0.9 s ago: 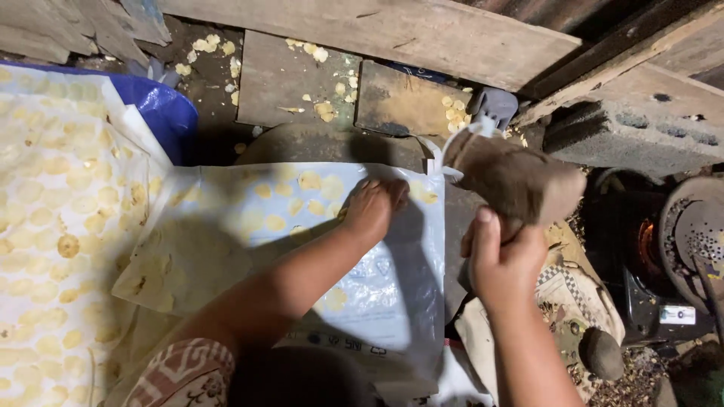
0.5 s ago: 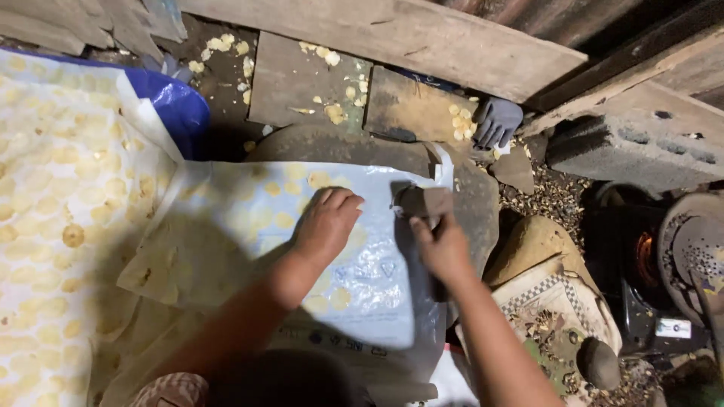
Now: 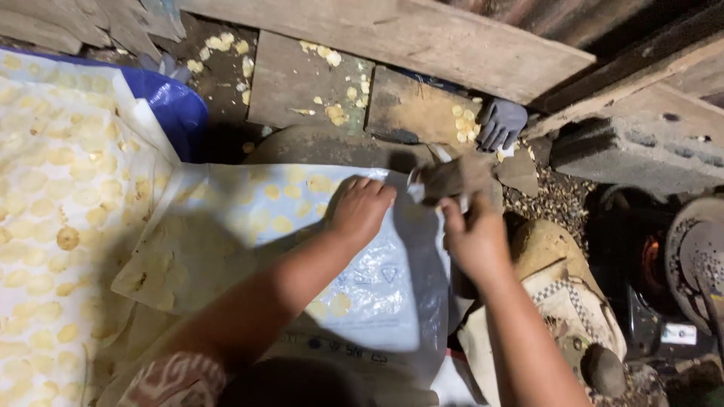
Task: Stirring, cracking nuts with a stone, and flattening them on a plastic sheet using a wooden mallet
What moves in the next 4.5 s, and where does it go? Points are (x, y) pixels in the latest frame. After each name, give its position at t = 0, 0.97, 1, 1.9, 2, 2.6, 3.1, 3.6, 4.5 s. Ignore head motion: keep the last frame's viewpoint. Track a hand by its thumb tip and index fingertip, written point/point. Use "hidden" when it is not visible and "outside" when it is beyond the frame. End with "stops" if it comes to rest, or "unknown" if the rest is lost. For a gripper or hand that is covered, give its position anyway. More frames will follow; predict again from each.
wooden mallet: (457, 190) (421, 192) (424, 191) (426, 170) (410, 187) (473, 153) (387, 184) (398, 181) (411, 187)
left hand: (392, 202)/(387, 199) (357, 205)/(352, 203) (358, 205)/(353, 202) (346, 221)/(346, 209) (341, 220)/(346, 211) (373, 183)/(369, 158) (324, 211)/(321, 190) (341, 218)/(338, 210) (331, 221)/(330, 214)
right hand: (440, 204)/(453, 219) (410, 207)/(432, 208) (411, 207)/(432, 208) (409, 188)/(434, 186) (401, 201)/(421, 197) (447, 166)/(455, 176) (377, 202)/(400, 194) (382, 203)/(405, 202) (393, 209)/(421, 201)

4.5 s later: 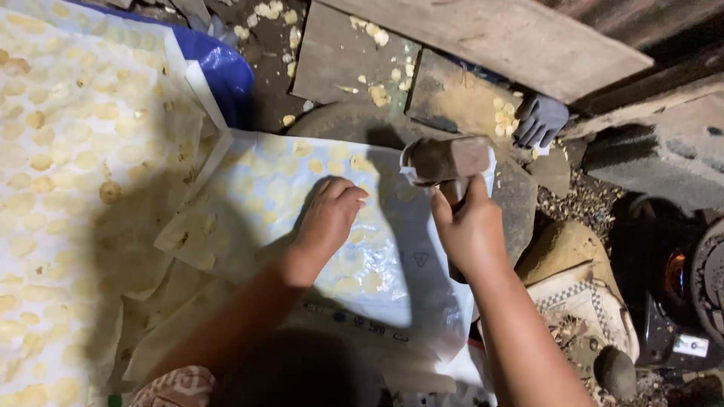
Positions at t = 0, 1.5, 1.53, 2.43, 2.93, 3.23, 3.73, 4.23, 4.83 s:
wooden mallet: (450, 176) (441, 189) (444, 181) (395, 218) (412, 241) stops
long-handled perforated metal skimmer: (717, 303) (717, 303) (717, 303) (717, 303) (717, 303) (711, 310) outside (695, 298) (694, 312)
left hand: (365, 203)/(366, 196) (348, 215)/(320, 172) (348, 216)/(320, 172) (357, 196)/(333, 156) (315, 249)/(317, 205) unknown
right hand: (431, 196)/(459, 191) (429, 204)/(452, 203) (431, 200)/(455, 198) (393, 236)/(411, 230) (594, 318)/(602, 319) outside outside outside outside

